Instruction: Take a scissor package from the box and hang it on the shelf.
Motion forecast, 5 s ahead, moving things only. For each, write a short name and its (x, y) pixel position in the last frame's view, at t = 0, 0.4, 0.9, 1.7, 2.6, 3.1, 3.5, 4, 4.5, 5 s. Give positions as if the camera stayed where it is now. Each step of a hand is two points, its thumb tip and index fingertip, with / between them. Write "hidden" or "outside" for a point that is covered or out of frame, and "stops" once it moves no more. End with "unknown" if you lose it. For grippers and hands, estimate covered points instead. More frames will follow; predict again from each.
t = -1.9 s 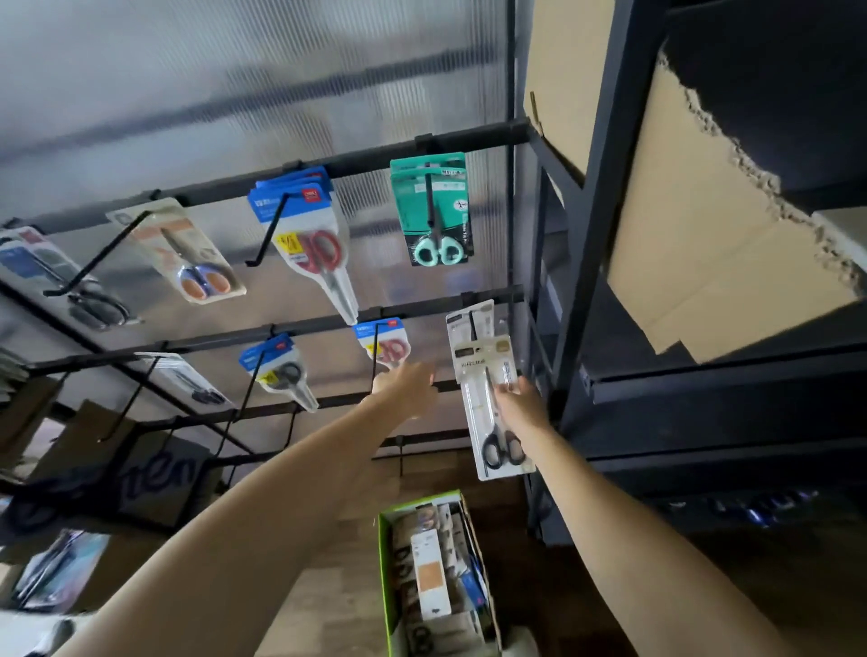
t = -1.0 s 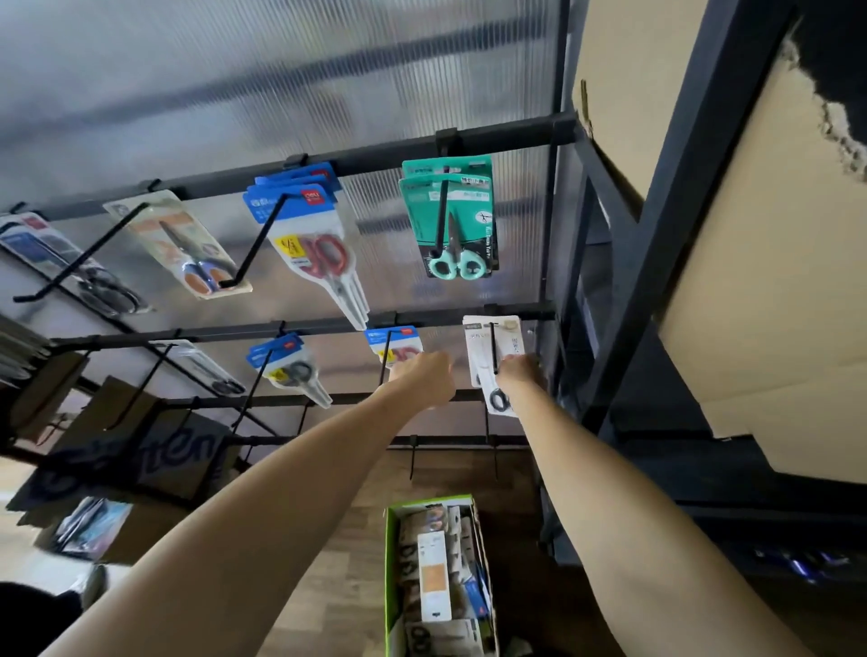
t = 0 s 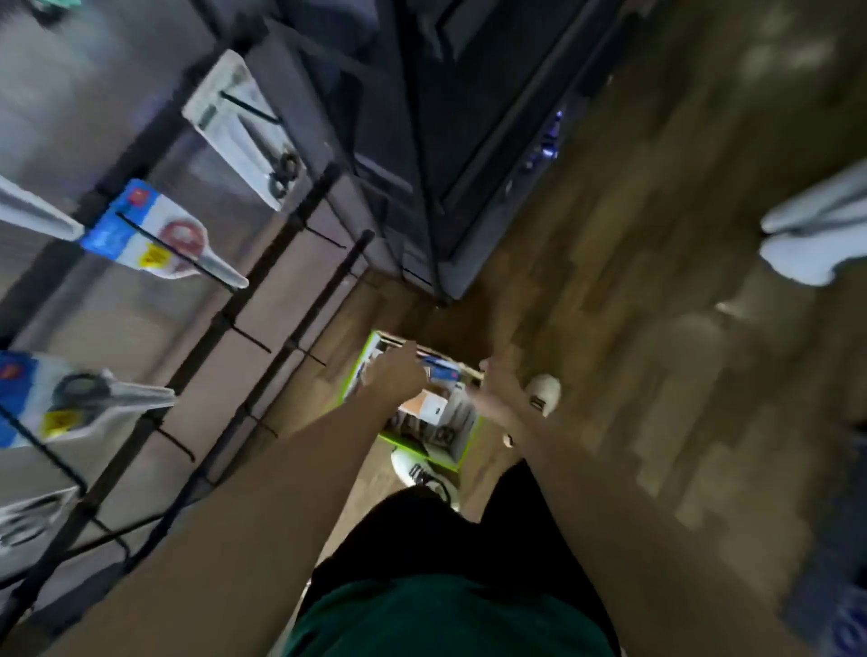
white package of black scissors: (463, 407) (463, 407) (463, 407) (448, 409) (446, 404) (433, 391) (436, 394) (389, 357) (294, 313) (311, 233)
white and orange package of black scissors: hidden hidden (412, 372) (400, 377) (404, 379) (390, 384) (361, 372) (300, 335) (266, 302) (249, 272)
left hand: (419, 365)/(413, 357) (434, 409)/(425, 405) (431, 408)/(420, 399) (408, 388)/(402, 379) (396, 387)/(401, 375) (381, 365)/(374, 362) (355, 337)/(341, 336) (275, 289)/(264, 283) (217, 246)/(217, 249) (198, 182)/(196, 202)
right hand: (463, 386)/(480, 373) (472, 425)/(479, 413) (458, 432)/(462, 415) (465, 401)/(464, 391) (449, 411)/(454, 411) (440, 367)/(452, 375) (432, 315)/(448, 332) (389, 238)/(394, 203) (357, 210)/(368, 211) (329, 169)/(344, 169)

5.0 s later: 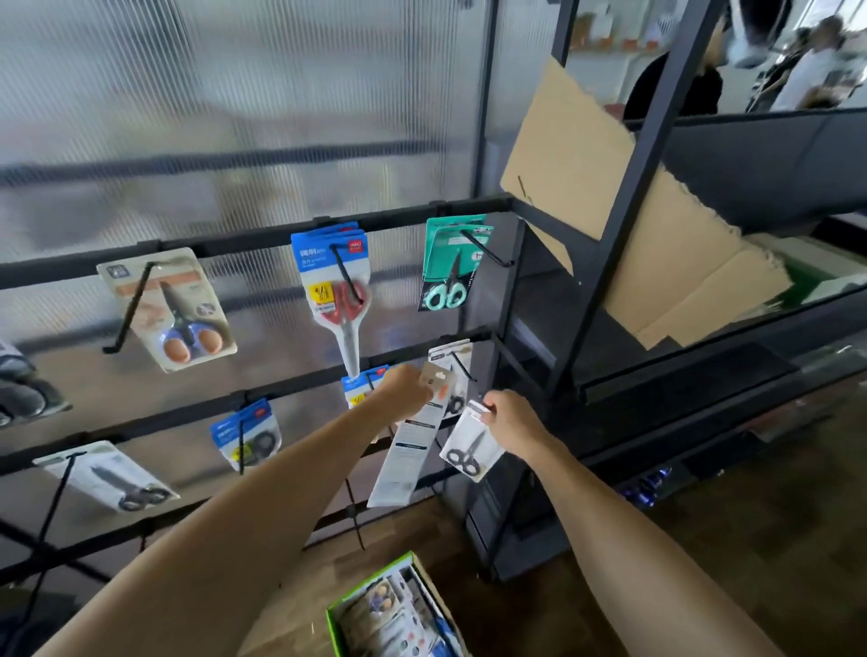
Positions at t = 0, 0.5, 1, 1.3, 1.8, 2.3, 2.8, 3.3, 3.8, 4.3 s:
white package of black scissors: (474, 442) (465, 401) (457, 402) (454, 392) (462, 395) stops
white and orange package of black scissors: (410, 439) (431, 426) (429, 424) (431, 421) (436, 419) (451, 440) (479, 411) (477, 414) (454, 429) (439, 477)
left hand: (426, 386)/(423, 394) (434, 379)/(431, 381) (435, 379)/(424, 381) (433, 381)/(427, 384) (443, 388)/(439, 378) (460, 399)/(458, 394) (442, 386)/(436, 384) (431, 386)/(427, 392) (449, 405)/(444, 386) (430, 444)/(417, 426)
right hand: (487, 413)/(494, 418) (485, 374)/(475, 370) (477, 363)/(471, 372) (469, 353)/(463, 353) (475, 366)/(460, 354) (485, 375)/(471, 379) (479, 376)/(478, 377) (479, 377)/(475, 378) (460, 374)/(456, 377) (429, 420)/(438, 417)

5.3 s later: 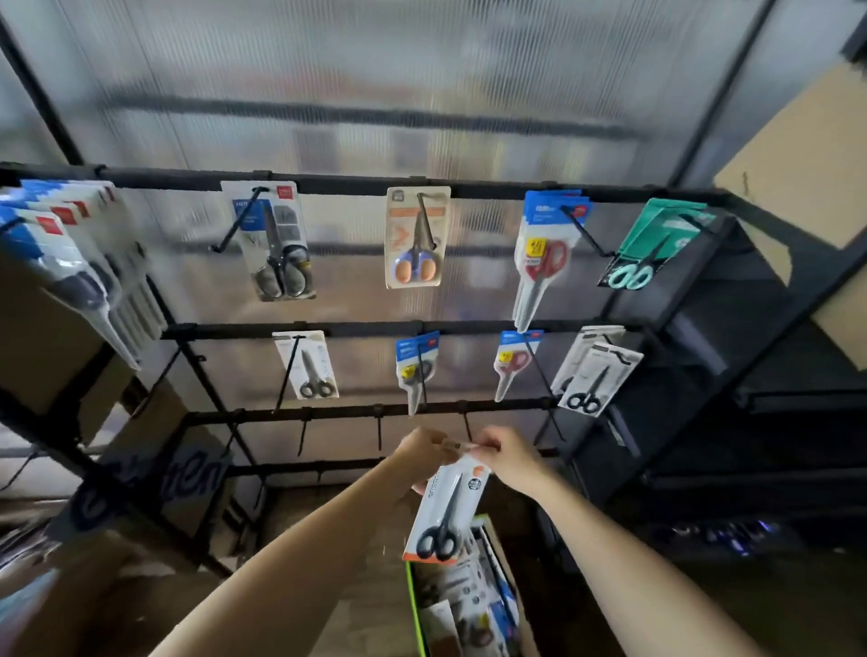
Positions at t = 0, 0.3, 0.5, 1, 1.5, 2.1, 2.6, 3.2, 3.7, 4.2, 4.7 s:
white and orange package of black scissors: (448, 505) (494, 511) (531, 504) (571, 482) (558, 470) (552, 455) (559, 456) (559, 457) (540, 424) stops
left hand: (453, 453)/(452, 455) (497, 464)/(497, 470) (534, 457)/(543, 467) (579, 450)/(580, 454) (555, 448)/(558, 447) (549, 431)/(553, 429) (554, 445)/(558, 442) (551, 431)/(554, 434) (527, 444)/(522, 445) (495, 545)/(490, 545) (457, 622)/(456, 613)
right hand: (474, 453)/(478, 457) (547, 480)/(544, 471) (597, 484)/(594, 478) (626, 458)/(620, 451) (607, 466)/(600, 458) (596, 456)/(592, 453) (593, 470)/(589, 467) (598, 474)/(594, 470) (583, 465)/(579, 462) (542, 577)/(541, 578) outside/(495, 652)

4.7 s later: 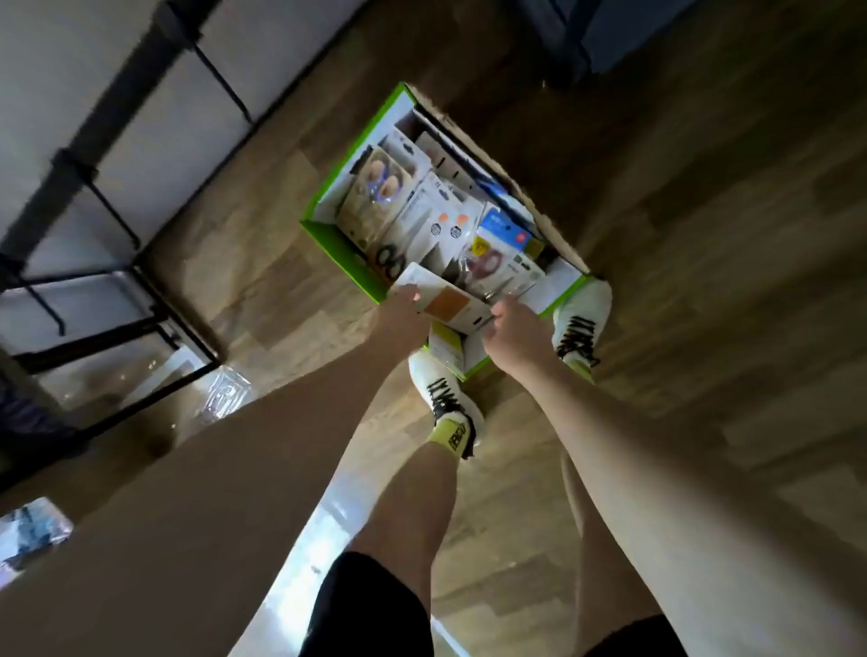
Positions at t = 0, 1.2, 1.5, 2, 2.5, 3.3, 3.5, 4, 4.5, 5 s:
beige package of light blue scissors: (446, 347) (443, 339) (451, 355) (448, 459) hidden hidden hidden hidden hidden hidden
white scissor package with brown patch on its back: (442, 299) (431, 309) (427, 313) (232, 392) hidden hidden hidden hidden hidden hidden
left hand: (418, 315)/(415, 294) (402, 320)/(412, 300) (403, 321)/(409, 307) (222, 513)/(206, 440) unknown
right hand: (494, 324)/(495, 306) (446, 361)/(448, 352) (474, 358)/(480, 359) (540, 470)/(494, 406) unknown

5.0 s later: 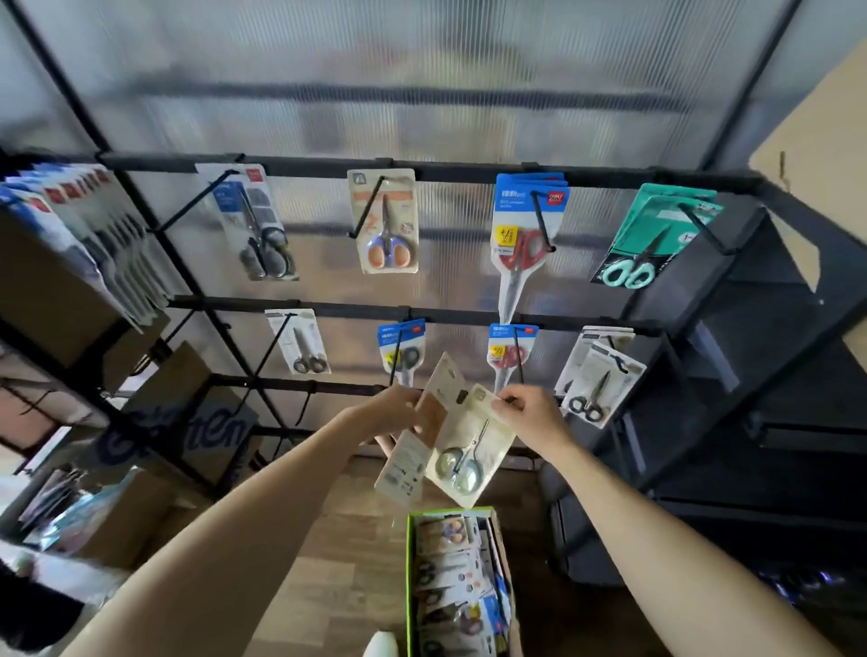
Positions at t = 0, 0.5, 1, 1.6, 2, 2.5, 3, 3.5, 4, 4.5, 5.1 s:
beige package of light blue scissors: (471, 446) (415, 365) (341, 302) (345, 303) (335, 298) (345, 297) (333, 302) (372, 225) (382, 223) stops
white scissor package with brown patch on its back: (421, 431) (363, 364) (286, 288) (302, 261) (307, 259) (302, 262) (315, 260) (302, 279) (294, 344) (352, 383) (472, 397)
left hand: (421, 428)/(436, 415) (375, 354)/(377, 355) (286, 276)/(291, 278) (307, 244)/(308, 254) (311, 239)/(313, 251) (313, 247)/(314, 255) (322, 248)/(325, 250) (310, 270)/(314, 270) (291, 346)/(310, 332) (347, 390)/(375, 373) (474, 358)/(464, 354)
right hand: (492, 402)/(493, 409) (433, 320)/(431, 328) (353, 239)/(357, 242) (340, 219)/(340, 223) (344, 228)/(345, 232) (353, 215)/(355, 219) (346, 223)/(351, 232) (368, 176)/(389, 184) (410, 246)/(415, 270) (395, 332)/(409, 368) (538, 370)/(522, 359)

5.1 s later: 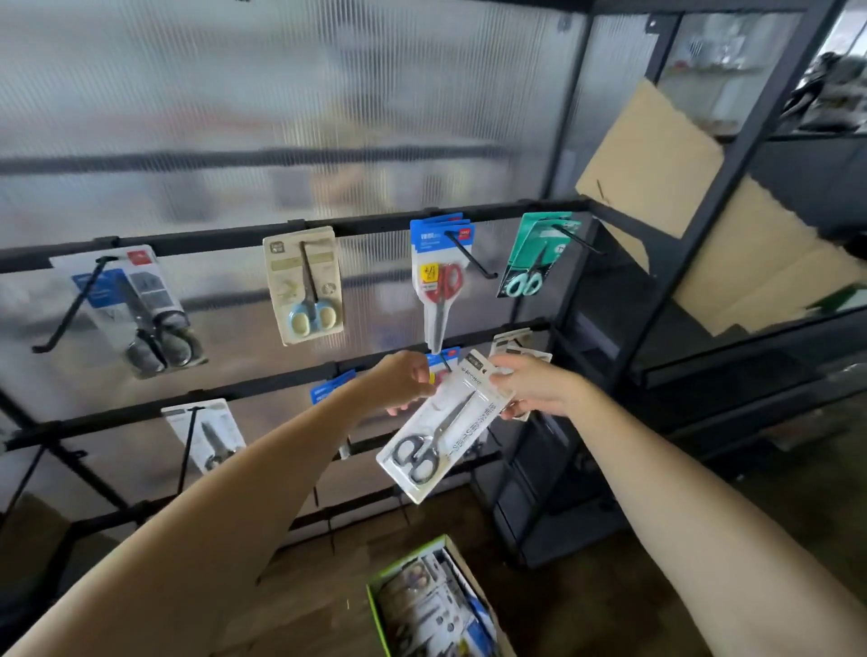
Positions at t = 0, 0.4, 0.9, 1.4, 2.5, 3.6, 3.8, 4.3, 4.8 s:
white scissor package with brown patch on its back: (446, 425) (531, 451) (553, 429) (547, 389) (516, 362) hidden hidden hidden hidden
left hand: (434, 389)/(424, 388) (484, 393)/(482, 392) (514, 389)/(519, 387) (513, 380)/(515, 379) (523, 436)/(523, 436) outside/(453, 650) outside/(445, 654) (439, 651)/(435, 636) (432, 645)/(435, 630)
right hand: (491, 383)/(474, 377) (551, 388)/(544, 387) (562, 376)/(554, 380) (549, 354)/(541, 360) (533, 410)/(543, 421) outside outside outside outside

